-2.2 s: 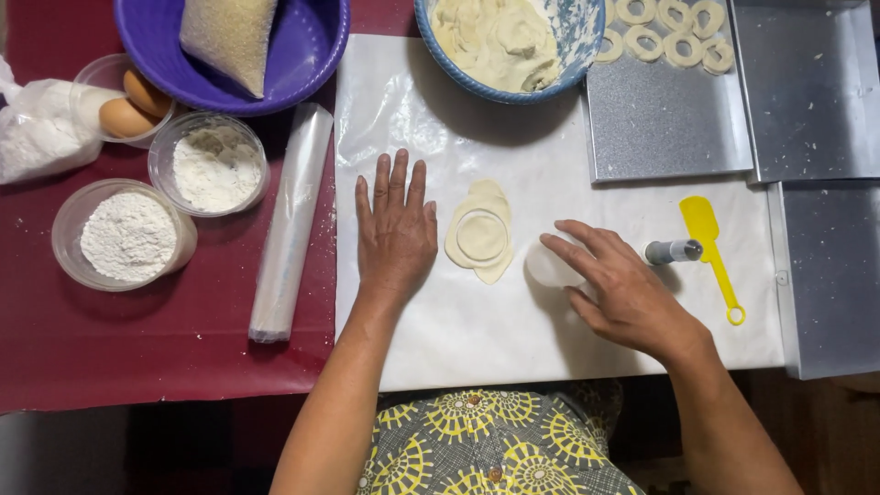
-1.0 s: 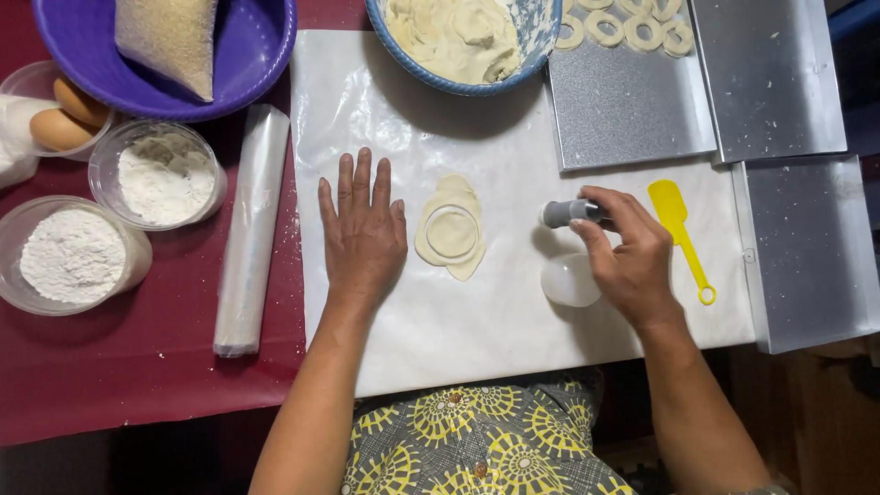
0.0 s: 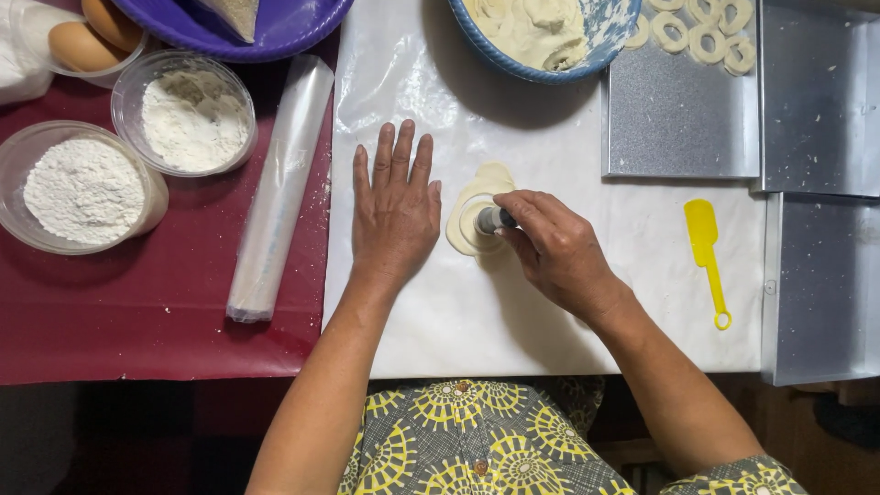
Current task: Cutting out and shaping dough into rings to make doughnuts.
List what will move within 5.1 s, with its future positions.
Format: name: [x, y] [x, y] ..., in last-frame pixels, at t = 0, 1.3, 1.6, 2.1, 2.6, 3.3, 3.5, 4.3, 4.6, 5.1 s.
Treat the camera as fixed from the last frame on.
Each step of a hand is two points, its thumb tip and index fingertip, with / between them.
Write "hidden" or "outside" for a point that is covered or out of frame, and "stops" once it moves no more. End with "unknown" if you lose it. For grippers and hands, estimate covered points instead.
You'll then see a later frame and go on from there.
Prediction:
small grey cylindrical cutter: [495, 219] [492, 220] [492, 220] [491, 219] [528, 213] [657, 246] [657, 253] stops
scrap piece of dough: [480, 209] [480, 209] [480, 209] [480, 209] [480, 209] [480, 209] [480, 209] [487, 229] [487, 227] [482, 275]
left hand: [437, 187]/[425, 138] [437, 188]/[425, 138] [437, 188]/[424, 137] [439, 187]/[427, 137] [437, 187]/[427, 137] [440, 187]/[429, 137] [441, 186]/[435, 139] [438, 188]/[443, 145] [474, 200]/[478, 187] [464, 281]/[460, 275]
right hand: [501, 231]/[496, 198] [493, 230]/[498, 203] [491, 232]/[497, 207] [491, 233]/[490, 203] [531, 227]/[537, 191] [654, 236]/[671, 208] [555, 204]/[548, 187] [516, 201]/[516, 191] [514, 206]/[512, 198] [498, 310]/[498, 298]

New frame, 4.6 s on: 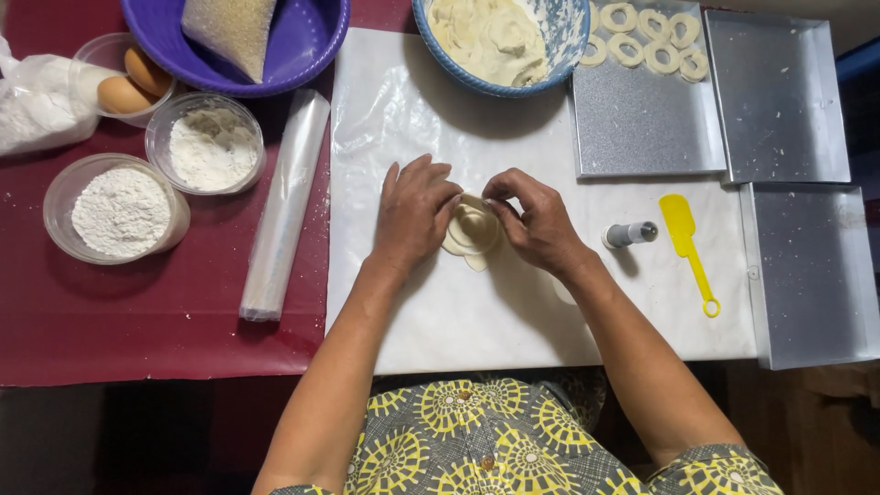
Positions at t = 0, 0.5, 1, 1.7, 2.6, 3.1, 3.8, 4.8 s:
scrap piece of dough: [470, 227] [469, 270] [469, 278] [470, 279] [470, 294] stops
left hand: [456, 204]/[459, 193] [451, 275]/[447, 269] [449, 278]/[442, 239] [462, 295]/[461, 254] [459, 302]/[468, 271] [458, 303]/[467, 273] [465, 300]/[463, 280] [465, 307]/[466, 269]
right hand: [491, 204]/[487, 196] [484, 298]/[483, 287] [510, 261]/[514, 250] [500, 271]/[493, 257] [473, 230]/[474, 226] [471, 232]/[476, 228] [472, 236]/[478, 230] [479, 306]/[471, 284]

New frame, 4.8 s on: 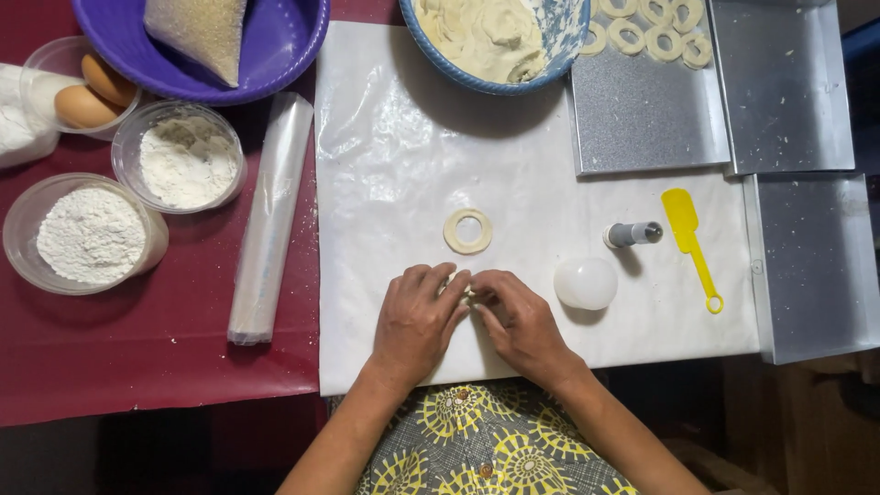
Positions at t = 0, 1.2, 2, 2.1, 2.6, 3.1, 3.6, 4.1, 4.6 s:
left hand: [465, 310]/[465, 271] [445, 294]/[453, 247] [459, 218]/[460, 212] stops
right hand: [478, 309]/[470, 287] [555, 277]/[556, 267] [474, 216]/[474, 207] [475, 216]/[475, 209] [479, 221]/[479, 212] [483, 226]/[485, 219] [487, 232]/[491, 228] [491, 246]/[494, 222] [492, 241]/[490, 237]

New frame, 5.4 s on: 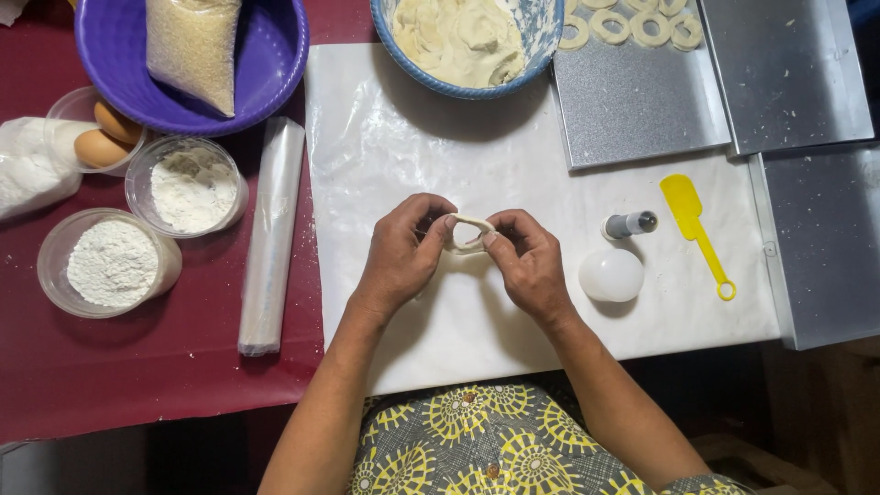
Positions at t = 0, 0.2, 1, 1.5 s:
dough ring: [469, 234] [479, 233] [608, 186] [604, 106]
left hand: [452, 221]/[454, 216] [464, 216]/[466, 212] [544, 208]/[543, 189] [515, 217]/[517, 212]
right hand: [489, 237]/[484, 230] [492, 231]/[491, 218] [616, 170]/[613, 166] [607, 85]/[605, 88]

